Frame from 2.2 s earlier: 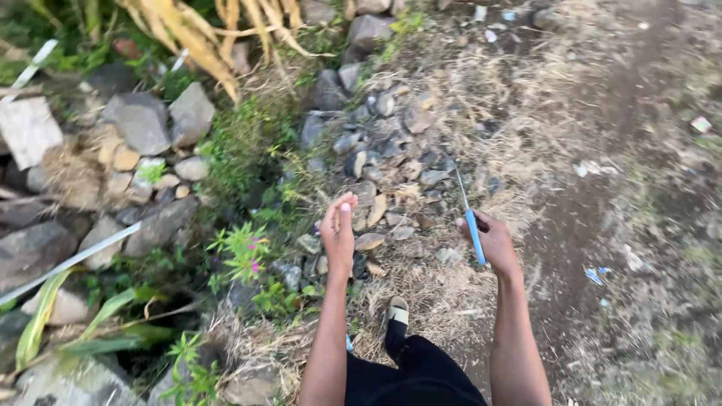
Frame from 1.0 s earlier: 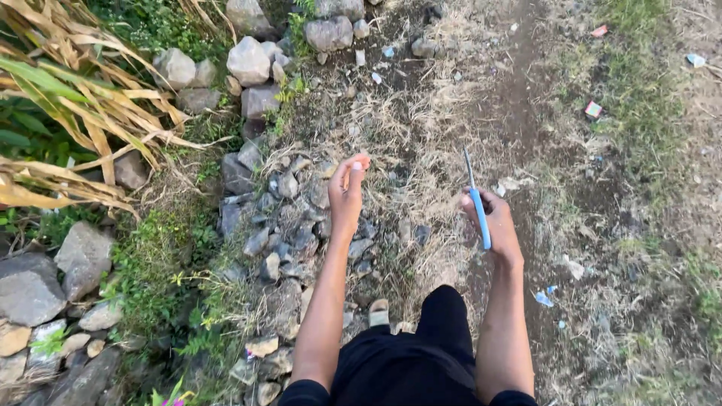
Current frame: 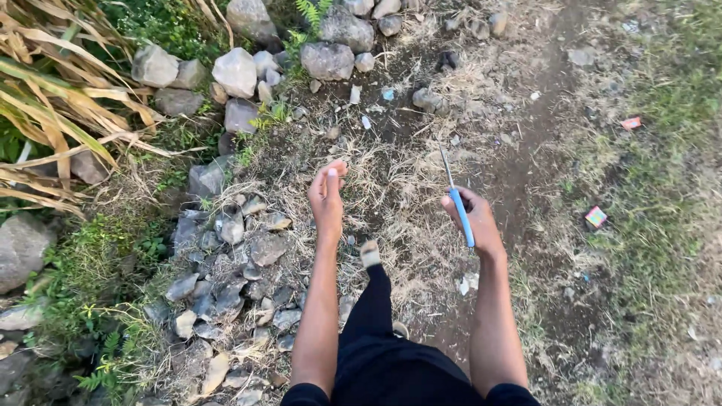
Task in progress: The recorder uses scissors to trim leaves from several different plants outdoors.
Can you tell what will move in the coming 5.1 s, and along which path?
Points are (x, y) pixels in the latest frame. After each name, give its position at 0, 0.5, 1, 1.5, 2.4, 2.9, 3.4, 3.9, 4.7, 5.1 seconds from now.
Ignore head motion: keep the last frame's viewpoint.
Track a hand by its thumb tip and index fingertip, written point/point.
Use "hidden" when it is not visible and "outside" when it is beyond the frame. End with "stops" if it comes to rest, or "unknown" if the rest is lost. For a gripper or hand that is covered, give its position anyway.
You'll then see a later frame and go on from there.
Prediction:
blue-handled scissors: (455, 195) (415, 58) outside outside outside outside outside outside outside outside
long green corn leaf with rusty patches: hidden hidden hidden hidden hidden (17, 3) (17, 3) (17, 3) (36, 8) (33, 5)
left hand: (333, 169)/(342, 162) (316, 44)/(325, 42) outside outside outside outside outside outside outside outside
right hand: (441, 200)/(443, 193) (402, 63)/(405, 66) outside outside outside outside outside outside outside outside

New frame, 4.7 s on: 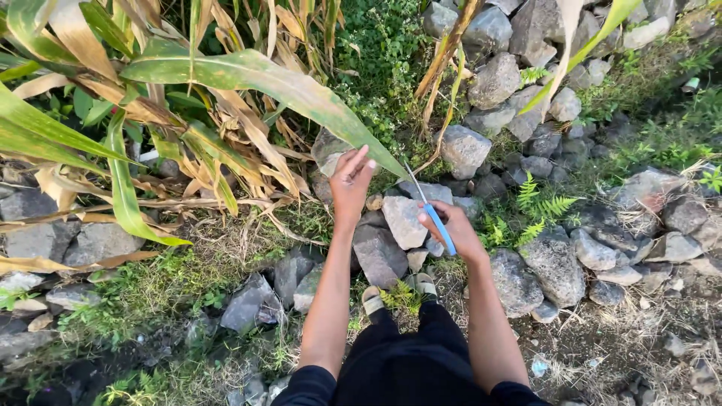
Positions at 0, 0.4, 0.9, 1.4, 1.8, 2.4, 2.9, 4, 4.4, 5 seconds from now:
blue-handled scissors: (429, 209) (455, 218) (469, 210) (457, 209) (446, 209) (435, 207) (436, 209) (439, 206) (434, 215) (424, 210)
long green corn leaf with rusty patches: (280, 86) (279, 86) (273, 103) (263, 97) (271, 94) (259, 87) (254, 83) (254, 91) (259, 91) (261, 97)
left hand: (373, 165)/(368, 147) (390, 144)/(387, 130) (422, 156)/(407, 137) (399, 163)/(393, 146) (400, 164)/(389, 145) (390, 163)/(375, 143) (384, 158)/(365, 140) (391, 168)/(373, 149) (385, 167)/(376, 151) (393, 171)/(379, 154)
right hand: (418, 217)/(416, 208) (448, 229)/(440, 221) (460, 219)/(453, 210) (450, 217)/(442, 210) (436, 217)/(431, 208) (426, 216)/(419, 207) (427, 220)/(422, 210) (428, 214)/(425, 216) (425, 224)/(419, 216) (415, 216)/(409, 210)

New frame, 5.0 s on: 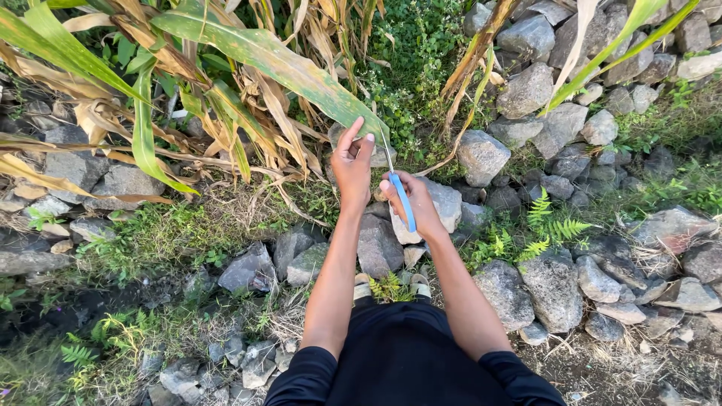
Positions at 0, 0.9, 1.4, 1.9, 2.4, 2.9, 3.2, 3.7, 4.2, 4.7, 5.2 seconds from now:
blue-handled scissors: (395, 180) (396, 192) (382, 194) (379, 199) (390, 203) (382, 196) (375, 194) (375, 185) (377, 198) (371, 201) (367, 199)
long green corn leaf with rusty patches: (280, 63) (276, 66) (280, 78) (269, 79) (269, 80) (259, 84) (263, 84) (265, 84) (267, 86) stops
left hand: (371, 137)/(360, 118) (339, 136)/(332, 111) (313, 141)/(333, 130) (295, 143)/(328, 140) (331, 153)/(328, 132) (333, 152)/(322, 130) (339, 152)/(327, 131) (346, 154)/(335, 134) (297, 147)/(319, 137) (287, 151)/(319, 143) (287, 153)/(321, 146)
right hand: (382, 183)/(382, 179) (386, 202)/(382, 196) (372, 206)/(370, 198) (373, 212)/(370, 208) (383, 213)/(379, 210) (373, 203)/(369, 201) (365, 201)/(362, 198) (363, 187)/(364, 196) (368, 210)/(366, 203) (359, 211)/(360, 208) (356, 211)/(358, 206)

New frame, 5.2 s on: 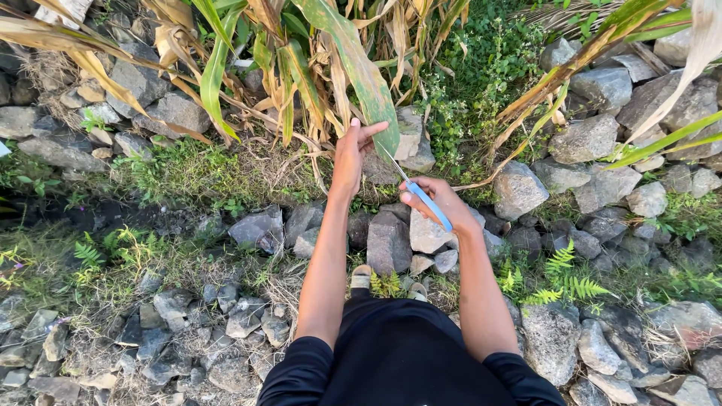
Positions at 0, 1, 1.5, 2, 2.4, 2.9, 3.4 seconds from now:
blue-handled scissors: (413, 187) (420, 198) (418, 192) (412, 181) (409, 170) (419, 180) (408, 188)
right hand: (401, 195)/(401, 192) (412, 208)/(409, 206) (410, 193)/(402, 194) (402, 182)/(397, 184) (397, 167)/(394, 177) (409, 186)/(406, 185) (397, 193)/(397, 193)

